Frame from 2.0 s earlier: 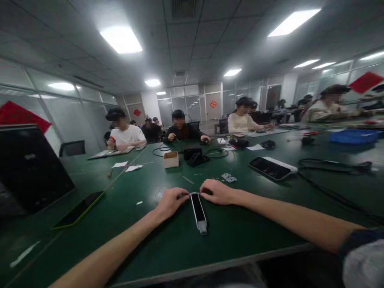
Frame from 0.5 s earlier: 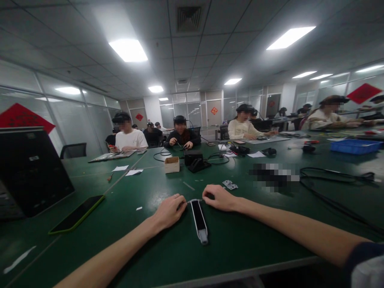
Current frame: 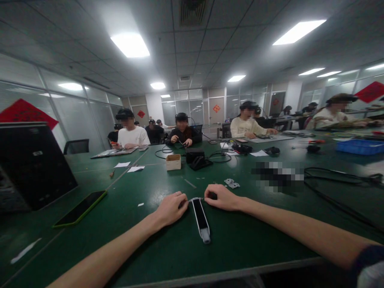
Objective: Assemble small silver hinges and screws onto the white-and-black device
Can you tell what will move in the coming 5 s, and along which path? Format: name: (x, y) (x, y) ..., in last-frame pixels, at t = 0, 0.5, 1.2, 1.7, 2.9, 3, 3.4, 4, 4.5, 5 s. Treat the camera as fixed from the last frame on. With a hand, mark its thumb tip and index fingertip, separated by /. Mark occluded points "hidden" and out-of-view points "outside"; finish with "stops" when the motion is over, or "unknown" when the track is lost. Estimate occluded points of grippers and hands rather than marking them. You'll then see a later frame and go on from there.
right hand: (206, 201)/(207, 201) (205, 202)/(205, 200) (203, 204)/(201, 200) (203, 204)/(202, 200) (238, 172)/(247, 168) (237, 172)/(246, 166) (238, 174)/(249, 169) (238, 173)/(250, 168) (232, 174)/(242, 168) (230, 173)/(238, 168)

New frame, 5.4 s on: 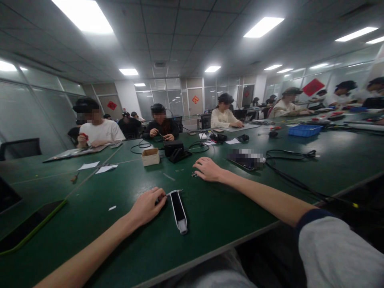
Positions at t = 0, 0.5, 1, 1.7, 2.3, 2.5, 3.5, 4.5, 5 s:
left hand: (166, 198)/(165, 201) (166, 199)/(166, 199) (166, 200)/(167, 199) (166, 200)/(166, 200) (166, 199)/(167, 200) (166, 200)/(167, 200) (168, 196)/(170, 193) (166, 200)/(167, 193) (167, 200)/(168, 197)
right hand: (195, 173)/(194, 169) (194, 178)/(189, 178) (198, 173)/(193, 173) (197, 176)/(197, 177) (194, 178)/(194, 179) (193, 174)/(192, 175) (173, 191)/(170, 190) (186, 185)/(181, 185) (184, 187)/(180, 187)

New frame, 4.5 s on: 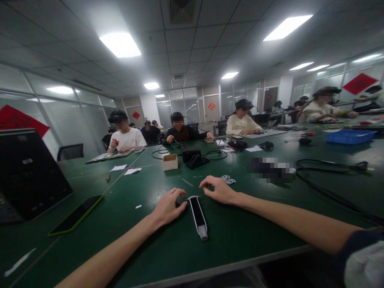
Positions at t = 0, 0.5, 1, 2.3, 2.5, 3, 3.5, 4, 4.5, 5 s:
left hand: (186, 203)/(187, 197) (187, 203)/(187, 201) (187, 203)/(188, 202) (187, 203)/(188, 202) (187, 203)/(187, 202) (187, 203)/(188, 203) (187, 203)/(188, 203) (187, 204)/(188, 202) (193, 202)/(194, 201) (196, 204)/(196, 205)
right hand: (205, 191)/(201, 190) (203, 192)/(199, 193) (204, 195)/(199, 195) (204, 199)/(201, 197) (204, 199)/(201, 198) (203, 200)/(199, 198) (202, 201)/(200, 197) (204, 200)/(202, 197) (197, 204)/(193, 202) (197, 204)/(195, 203)

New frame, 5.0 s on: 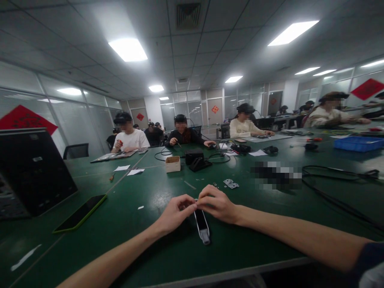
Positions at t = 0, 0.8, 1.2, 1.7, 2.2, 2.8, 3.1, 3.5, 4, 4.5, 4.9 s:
left hand: (198, 205)/(198, 207) (184, 204)/(185, 203) (188, 204)/(190, 204) (189, 204)/(191, 197) (185, 195)/(176, 204) (185, 196)/(176, 208) (185, 198)/(176, 207) (184, 199)/(176, 207) (184, 199)/(176, 208) (184, 199)/(176, 208) (185, 201)/(179, 207)
right hand: (199, 206)/(197, 205) (206, 200)/(205, 200) (204, 201)/(204, 201) (207, 194)/(207, 193) (233, 182)/(230, 181) (229, 181)/(226, 180) (219, 188)/(215, 188) (218, 189)/(217, 189) (220, 187)/(219, 188) (224, 192)/(224, 193) (219, 193)/(217, 191)

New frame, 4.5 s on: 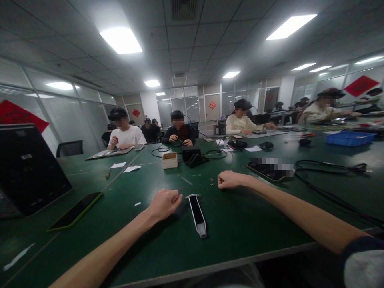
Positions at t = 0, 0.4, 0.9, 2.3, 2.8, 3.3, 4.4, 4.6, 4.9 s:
small silver hinge: (229, 180) (229, 180) (229, 180) hidden (230, 178) (199, 188) (181, 202) stops
left hand: (181, 195)/(173, 204) (181, 197)/(176, 203) (183, 200)/(184, 201) (184, 201)/(185, 201) (183, 201)/(184, 201) (191, 198)/(188, 199) (180, 198)/(183, 197) stops
right hand: (220, 188)/(221, 188) (215, 188)/(213, 187) (201, 194)/(199, 194) (222, 178)/(219, 176) (230, 175)/(227, 177) (203, 187)/(199, 186) (201, 196)/(201, 197) (201, 197)/(201, 197) (202, 192)/(202, 192)

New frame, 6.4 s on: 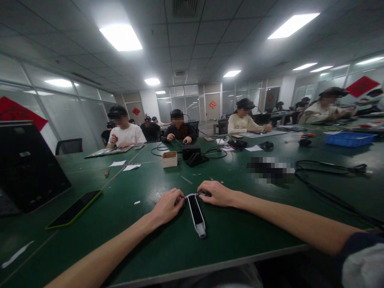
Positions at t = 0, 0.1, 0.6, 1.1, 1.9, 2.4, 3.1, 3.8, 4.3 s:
right hand: (201, 197)/(198, 194) (200, 198)/(198, 194) (198, 196)/(198, 192) (232, 166)/(242, 162) (232, 168)/(242, 163) (234, 166)/(245, 161) (218, 171)/(223, 167) (218, 180)/(217, 180) (215, 185)/(212, 184)

